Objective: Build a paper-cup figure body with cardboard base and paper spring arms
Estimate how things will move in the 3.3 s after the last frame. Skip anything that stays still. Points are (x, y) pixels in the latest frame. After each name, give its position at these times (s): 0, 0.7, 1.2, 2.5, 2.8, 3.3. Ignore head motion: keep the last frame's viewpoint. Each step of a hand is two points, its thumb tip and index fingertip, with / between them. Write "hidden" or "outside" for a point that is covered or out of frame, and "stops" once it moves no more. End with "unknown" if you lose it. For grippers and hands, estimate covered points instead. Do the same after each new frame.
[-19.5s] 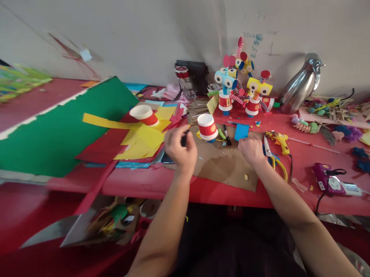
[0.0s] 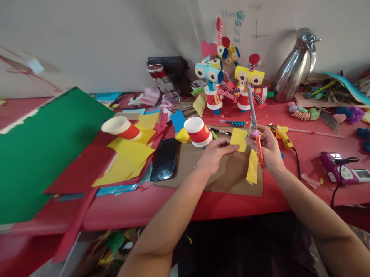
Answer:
L-shaped yellow paper strip: (239, 139) (222, 128) (220, 114) (218, 119) (216, 118) (220, 122)
scissors with red and yellow handles: (256, 134) (253, 138) (248, 149) (245, 152) (245, 152) (250, 148)
left hand: (241, 148)/(236, 149) (232, 132)/(226, 134) (232, 117)/(222, 125) (230, 123)/(223, 128) (226, 122)/(220, 124) (228, 127)/(223, 127)
right hand: (242, 141)/(252, 131) (239, 147)/(245, 137) (237, 156)/(234, 152) (235, 155)/(236, 159) (238, 154)/(240, 159) (247, 153)/(250, 163)

